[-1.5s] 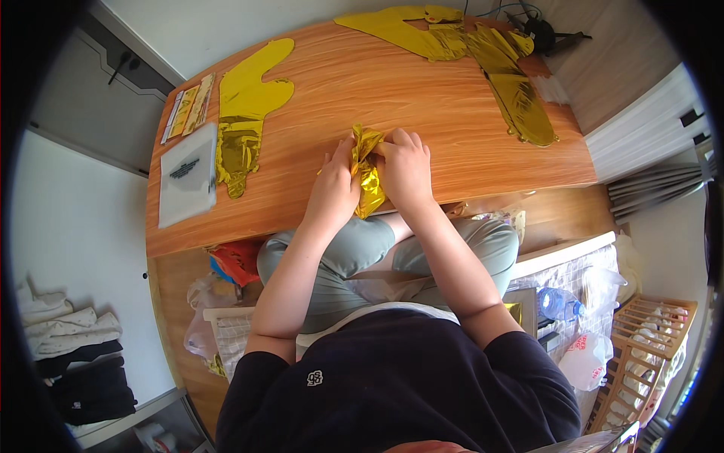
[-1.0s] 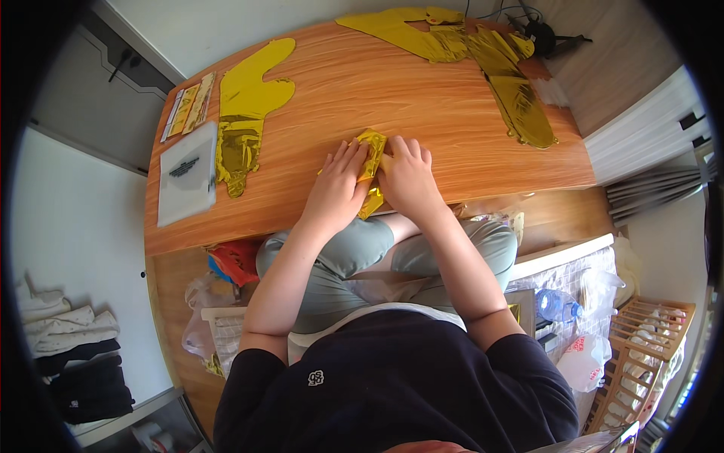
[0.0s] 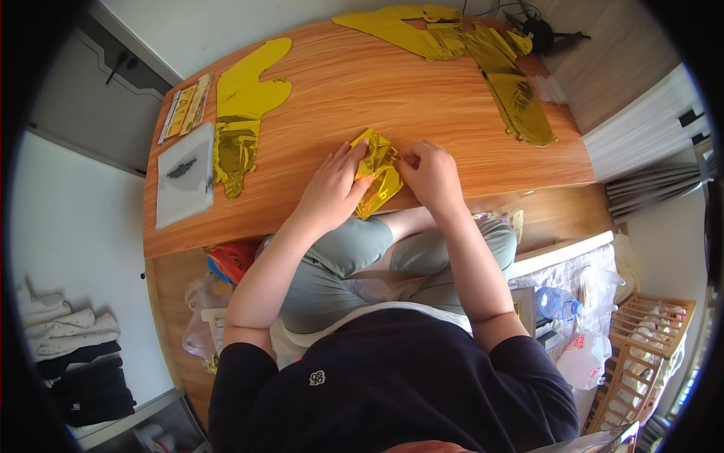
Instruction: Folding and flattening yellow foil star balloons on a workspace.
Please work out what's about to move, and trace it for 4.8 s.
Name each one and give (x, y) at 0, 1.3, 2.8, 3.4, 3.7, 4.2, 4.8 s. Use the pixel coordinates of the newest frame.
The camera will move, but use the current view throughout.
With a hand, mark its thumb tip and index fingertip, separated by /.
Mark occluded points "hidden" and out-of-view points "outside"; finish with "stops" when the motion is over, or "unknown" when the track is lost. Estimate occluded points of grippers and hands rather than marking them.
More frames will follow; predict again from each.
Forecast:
left hand: (369, 177)/(362, 140) (377, 178)/(402, 155) (377, 184)/(397, 166) (384, 178)/(385, 149) (382, 174)/(387, 134) (374, 176)/(379, 139) (375, 173)/(391, 147)
right hand: (402, 162)/(404, 152) (416, 174)/(413, 164) (436, 183)/(425, 172) (395, 180)/(398, 156) (390, 179)/(391, 149) (397, 179)/(398, 158) (408, 215)/(403, 198)

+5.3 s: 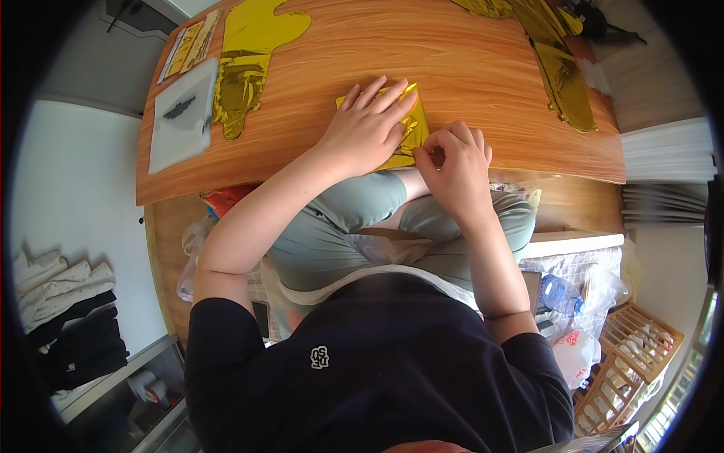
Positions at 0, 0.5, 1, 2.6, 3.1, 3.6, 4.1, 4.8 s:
folded gold foil balloon: (388, 128) (389, 128) (390, 128) (404, 163) (409, 165) (413, 161) stops
cardboard backing card: (190, 45) (190, 45) (190, 45) (190, 45) (190, 45) (187, 46) (193, 38) (209, 6)
left hand: (397, 125)/(412, 93) (408, 127)/(412, 91) (399, 119)/(409, 90) (383, 187)/(410, 158) (336, 169)/(366, 127) (212, 45)/(202, 46) (198, 42)/(200, 46) (161, 20)/(160, 9)
right hand: (421, 153)/(428, 150) (414, 172)/(411, 154) (398, 181)/(398, 143) (427, 186)/(421, 175) (439, 189)/(430, 181) (439, 183)/(431, 180) (439, 184)/(429, 178) (431, 184)/(421, 175)

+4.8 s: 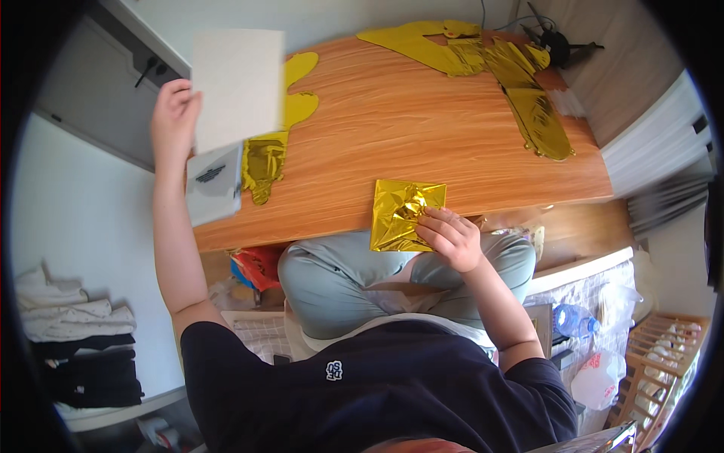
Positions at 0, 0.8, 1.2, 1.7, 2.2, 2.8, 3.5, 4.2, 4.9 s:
folded gold foil balloon: (407, 215) (456, 210) (460, 199) (451, 185) (453, 178) (457, 189) (392, 168) (394, 176) (397, 169)
cardboard backing card: (238, 88) (365, 157) (369, 143) (329, 132) (333, 188) stops
left hand: (198, 94)/(196, 83) (323, 154)/(332, 152) (324, 140)/(332, 131) (298, 140)/(294, 137) (288, 173)/(282, 166) (258, 258)/(256, 252) (260, 264)/(257, 264) (371, 235)/(343, 158) (390, 199)/(379, 143)
right hand: (429, 234)/(419, 227) (478, 228)/(472, 221) (480, 220)/(476, 211) (468, 204)/(468, 191) (473, 195)/(476, 181) (482, 208)/(478, 200) (402, 158)/(406, 146) (397, 159)/(395, 160) (400, 154)/(404, 138)

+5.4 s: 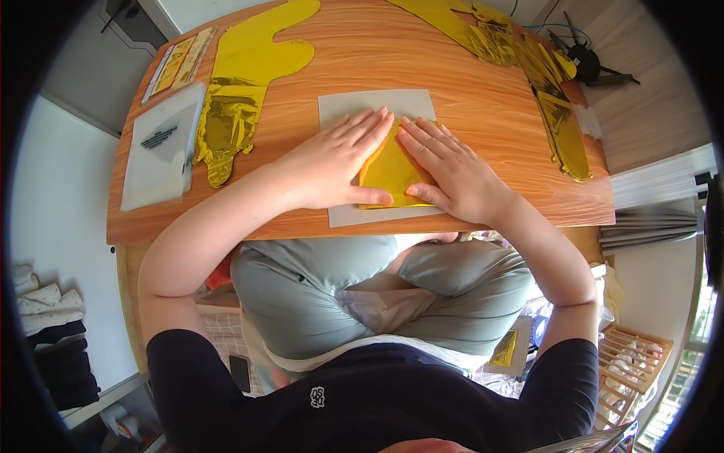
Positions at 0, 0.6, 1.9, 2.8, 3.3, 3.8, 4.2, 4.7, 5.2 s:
folded gold foil balloon: (398, 165) (409, 190) (410, 194) (395, 196) (394, 194) (398, 192) stops
cardboard backing card: (379, 157) (397, 181) (397, 178) (386, 183) (387, 182) (392, 181) stops
left hand: (387, 202)/(388, 115) (377, 235)/(382, 141) (365, 168)/(369, 142) (362, 156)/(359, 153) (356, 152)/(350, 155) (361, 152)/(355, 154) (370, 150)/(364, 151) stops
right hand: (407, 191)/(402, 129) (396, 234)/(407, 164) (393, 253)/(386, 172) unknown

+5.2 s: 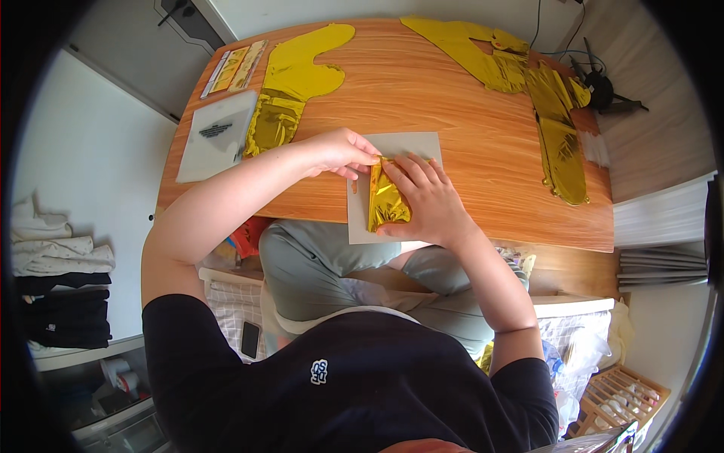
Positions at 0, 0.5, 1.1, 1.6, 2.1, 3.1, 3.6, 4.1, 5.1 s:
left hand: (381, 157)/(380, 162) (374, 161)/(373, 152) (371, 160)/(371, 153) (378, 164)/(371, 163) (372, 166)/(364, 167) (368, 157)/(363, 156) (367, 189)/(361, 158) (397, 213)/(382, 158) (399, 220)/(387, 164)

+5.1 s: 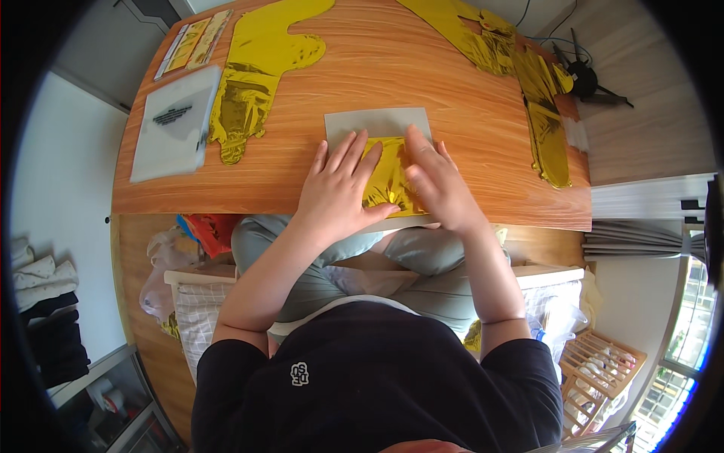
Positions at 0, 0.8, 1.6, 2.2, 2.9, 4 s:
folded gold foil balloon: (395, 178) (386, 177) (388, 177) (390, 167) (411, 159) (417, 156)
cardboard backing card: (380, 169) (381, 170) (381, 170) (386, 162) (401, 155) (415, 152)
clear plastic bag: (175, 123) (175, 123) (175, 123) (175, 123) (174, 126) (273, 179)
left hand: (389, 206)/(376, 146) (368, 212)/(366, 142) (364, 220)/(364, 139) (266, 156)/(248, 108) (179, 142)/(175, 134) (318, 192)/(326, 151)
right hand: (399, 176)/(410, 134) (381, 171)/(395, 131) (361, 196)/(382, 135) (358, 199)/(386, 127) (382, 193)/(412, 129) (384, 174)/(430, 124)

